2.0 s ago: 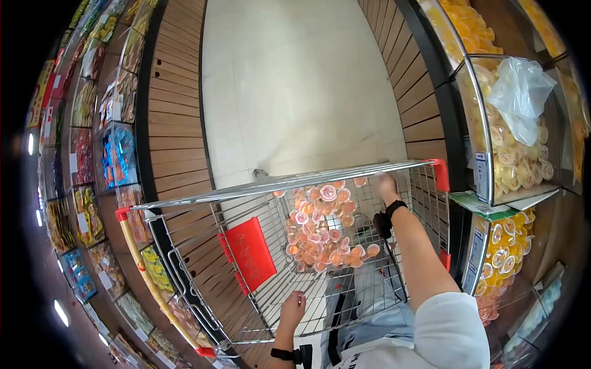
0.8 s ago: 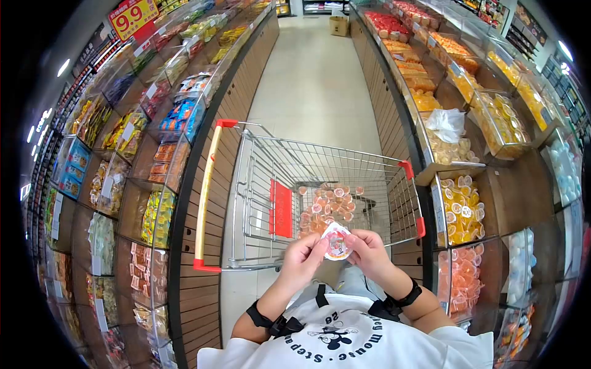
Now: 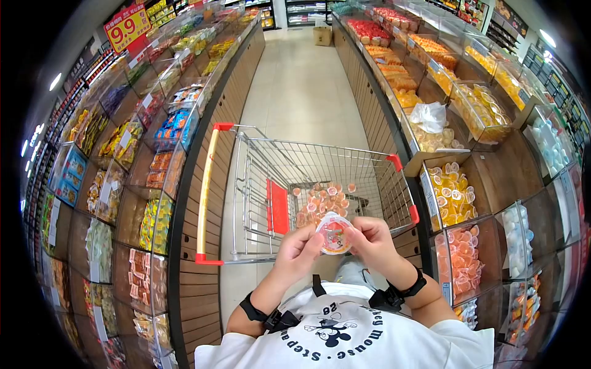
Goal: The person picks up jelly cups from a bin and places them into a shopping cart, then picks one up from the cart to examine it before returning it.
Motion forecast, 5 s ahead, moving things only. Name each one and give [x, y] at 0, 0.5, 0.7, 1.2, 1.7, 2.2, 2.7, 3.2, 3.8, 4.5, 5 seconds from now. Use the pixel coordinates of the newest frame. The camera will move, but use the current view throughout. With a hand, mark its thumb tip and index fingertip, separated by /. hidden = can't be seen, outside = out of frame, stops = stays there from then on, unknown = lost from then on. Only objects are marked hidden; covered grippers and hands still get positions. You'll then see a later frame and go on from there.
pink jelly cup: [334, 234] [336, 213] [343, 199] [472, 240] hidden hidden hidden hidden hidden hidden hidden
pink jelly cup: [351, 187] [351, 187] [351, 187] [351, 187] [351, 187] [351, 187] [345, 200] [301, 194] [280, 242] [385, 226] [420, 240]
left hand: [319, 233]/[317, 249] [317, 216]/[323, 228] [337, 205]/[335, 212] [327, 237]/[324, 237] [331, 222]/[328, 222] [329, 221]/[326, 222] [326, 211]/[323, 211] [293, 182]/[295, 190] [260, 239]/[261, 252] [383, 224]/[384, 232] [425, 241]/[423, 247]
right hand: [344, 231]/[353, 245] [352, 208]/[354, 217] [357, 196]/[359, 207] [476, 242]/[470, 243] [397, 188]/[397, 187] [354, 186]/[355, 181] [345, 196]/[345, 193] [308, 188]/[300, 180] [281, 241]/[282, 246] unknown

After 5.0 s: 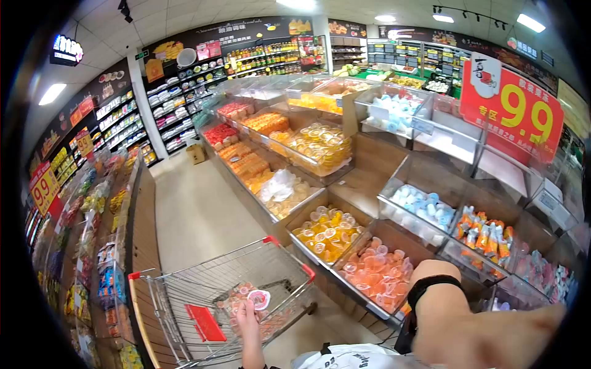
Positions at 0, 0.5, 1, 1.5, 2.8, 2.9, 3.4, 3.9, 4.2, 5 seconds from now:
pink jelly cup: [259, 299] [320, 280] [371, 247] [402, 260] hidden hidden hidden hidden hidden hidden
pink jelly cup: hidden hidden hidden hidden hidden hidden hidden [241, 293] [241, 258] [373, 242]
left hand: [247, 300]/[252, 305] [317, 279]/[316, 287] [370, 249]/[372, 244] [400, 259]/[396, 274] [246, 315]/[248, 318] [239, 312]/[240, 315] [238, 313]/[239, 318] [239, 292]/[241, 295] [237, 257]/[237, 262] [367, 231]/[361, 240]
right hand: [524, 288]/[528, 293] [514, 302]/[515, 287] [416, 247]/[414, 249] [421, 248]/[415, 260] [310, 283]/[311, 283] [295, 286]/[297, 287] [243, 291]/[247, 291] [250, 286]/[254, 289] [245, 256]/[246, 262] [384, 242]/[377, 257]

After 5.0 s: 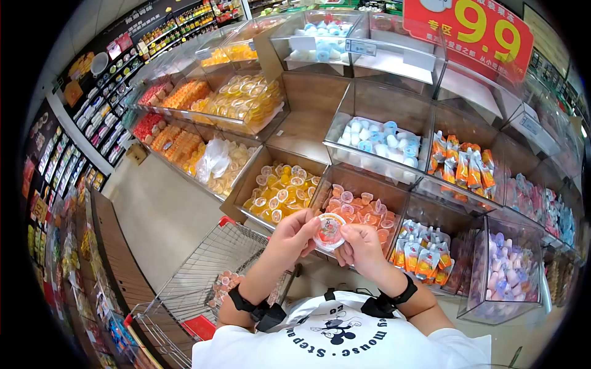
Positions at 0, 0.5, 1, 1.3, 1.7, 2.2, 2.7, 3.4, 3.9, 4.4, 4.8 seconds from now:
pink jelly cup: [329, 231] [335, 228] [336, 222] [335, 224] [346, 203] hidden hidden hidden hidden hidden hidden
pink jelly cup: hidden hidden hidden hidden hidden hidden hidden [238, 287] [192, 254] [259, 231] [318, 231]
left hand: [316, 217]/[312, 231] [327, 211]/[321, 222] [323, 210]/[319, 227] [320, 213]/[316, 230] [287, 218]/[292, 229] [224, 297]/[229, 299] [240, 322]/[244, 324] [222, 315]/[225, 315] [185, 255]/[190, 259] [250, 231]/[253, 244] [307, 228]/[305, 241]
right hand: [345, 227]/[341, 248] [349, 226]/[344, 233] [349, 214]/[334, 220] [348, 217]/[334, 225] [355, 201]/[352, 210] [283, 233]/[285, 234] [236, 279]/[238, 278] [236, 285]/[239, 284] [194, 247]/[191, 254] [269, 227]/[277, 237] [324, 217]/[332, 224]

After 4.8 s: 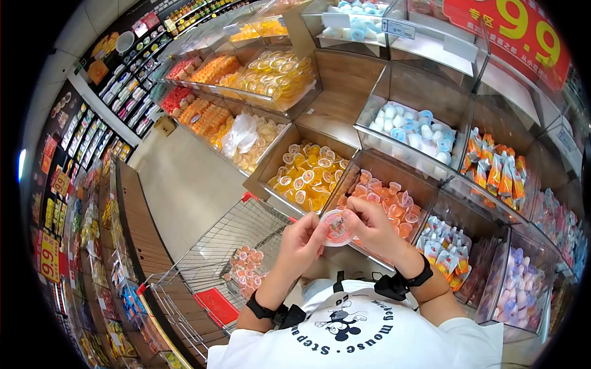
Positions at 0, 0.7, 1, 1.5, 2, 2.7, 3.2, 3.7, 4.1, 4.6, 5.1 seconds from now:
pink jelly cup: [336, 228] [351, 241] [353, 211] [353, 219] [358, 207] hidden hidden hidden hidden hidden hidden
pink jelly cup: hidden hidden hidden hidden hidden hidden hidden [262, 271] [242, 251] [229, 227] [312, 239]
left hand: [325, 224]/[321, 237] [351, 221]/[338, 230] [347, 203]/[346, 218] [346, 205]/[353, 215] [350, 198]/[352, 206] [250, 272]/[250, 271] [259, 286]/[262, 288] [262, 270]/[263, 274] [240, 253]/[242, 258] [221, 226]/[223, 237] [297, 237]/[297, 253]
right hand: [345, 213]/[353, 221] [355, 235]/[359, 242] [369, 207]/[361, 231] [367, 219]/[367, 247] [369, 210]/[368, 231] [298, 236]/[299, 240] [253, 256]/[257, 256] [264, 260]/[266, 263] [247, 240]/[250, 245] [233, 219]/[239, 229] [319, 225]/[312, 238]

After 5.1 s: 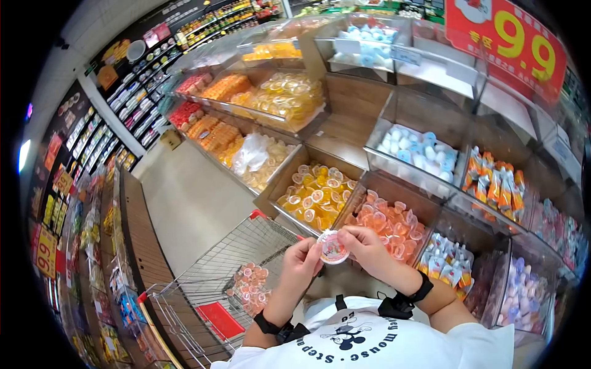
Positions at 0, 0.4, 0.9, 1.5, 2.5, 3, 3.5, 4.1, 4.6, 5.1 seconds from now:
pink jelly cup: [332, 247] [372, 251] [374, 235] hidden hidden hidden hidden hidden hidden hidden
pink jelly cup: hidden hidden hidden hidden hidden [256, 279] [236, 269] [244, 229] [318, 234] [349, 232]
left hand: [318, 245]/[317, 261] [355, 245]/[354, 261] [362, 229]/[366, 239] [302, 256]/[307, 259] [251, 292]/[250, 290] [248, 301]/[250, 301] [232, 273]/[235, 273] [235, 228]/[239, 236] [305, 228]/[305, 243] [343, 219]/[337, 235]
right hand: [340, 234]/[332, 246] [384, 237]/[379, 252] [385, 229]/[376, 235] [375, 251]/[377, 251] [256, 270]/[260, 270] [255, 278]/[260, 277] [239, 268]/[242, 270] [246, 225]/[248, 235] [327, 229]/[325, 244] [359, 231]/[360, 255]

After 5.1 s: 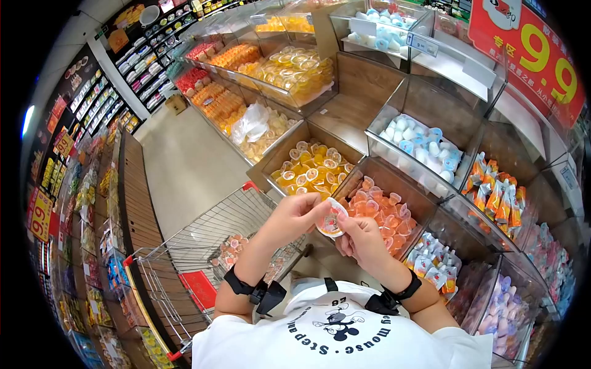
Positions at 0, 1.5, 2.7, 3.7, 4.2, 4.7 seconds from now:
pink jelly cup: hidden hidden [231, 237] [176, 264] [152, 299] [150, 316]
left hand: [327, 203]/[319, 219] [246, 256]/[250, 262] [216, 285]/[218, 287] [173, 268]/[178, 270] [148, 300]/[151, 309] [141, 313]/[147, 323]
right hand: [343, 219]/[341, 244] [335, 211]/[332, 212] [233, 238]/[233, 235] [180, 260]/[175, 260] [152, 291]/[158, 294] [150, 310]/[158, 317]

